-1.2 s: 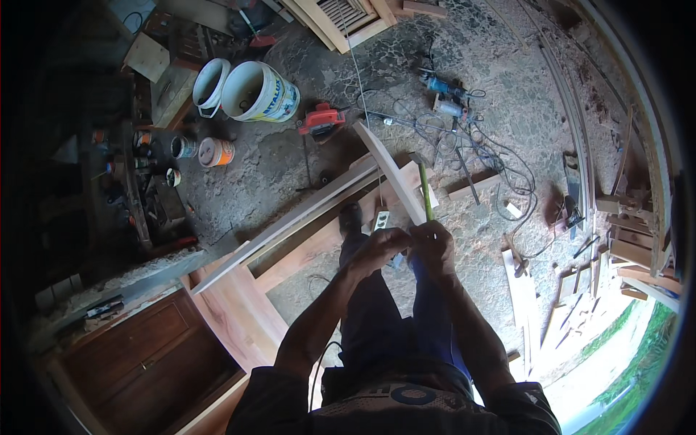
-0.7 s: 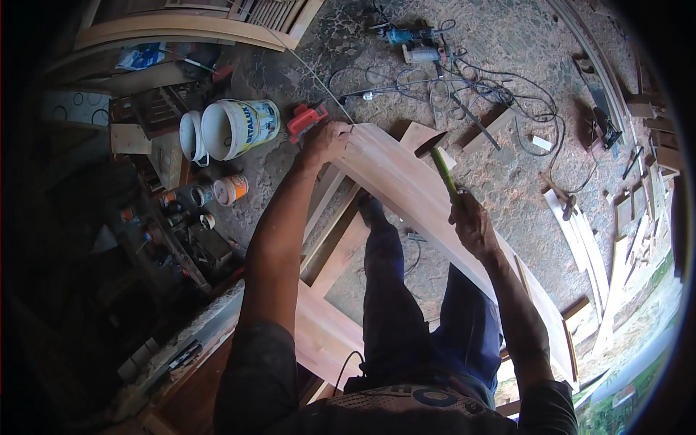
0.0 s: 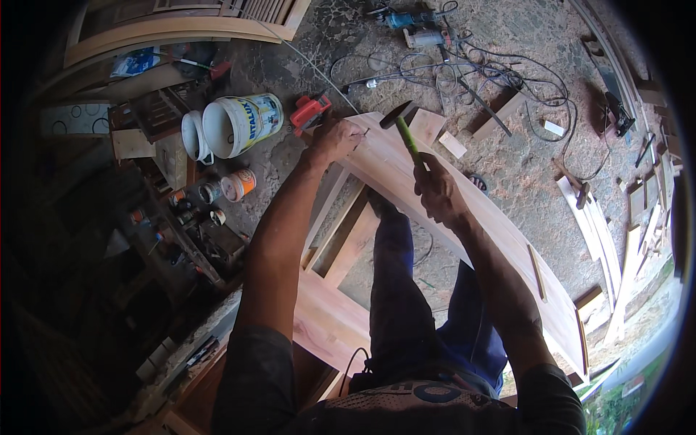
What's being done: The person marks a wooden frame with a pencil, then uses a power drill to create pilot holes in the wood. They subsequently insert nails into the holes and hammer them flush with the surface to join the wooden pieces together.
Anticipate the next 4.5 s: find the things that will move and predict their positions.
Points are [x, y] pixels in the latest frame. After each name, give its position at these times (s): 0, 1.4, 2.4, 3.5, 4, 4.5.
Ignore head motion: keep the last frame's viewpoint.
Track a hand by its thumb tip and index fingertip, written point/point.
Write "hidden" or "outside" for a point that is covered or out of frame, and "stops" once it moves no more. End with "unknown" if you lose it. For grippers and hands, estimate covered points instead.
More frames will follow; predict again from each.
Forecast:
hammer with green handle: [409, 141] [394, 129] [503, 91] [579, 112] [384, 149] [423, 84]
metal nail: [362, 133] [359, 138] [359, 147] stops
left hand: [363, 137]/[353, 140] [357, 138]/[351, 140] [332, 135]/[340, 143] [333, 142]/[337, 148] stops
right hand: [419, 169]/[417, 163] [411, 150]/[404, 133] [452, 127]/[461, 100] [489, 119]/[506, 96] [428, 161]/[431, 132] [452, 121]/[455, 90]

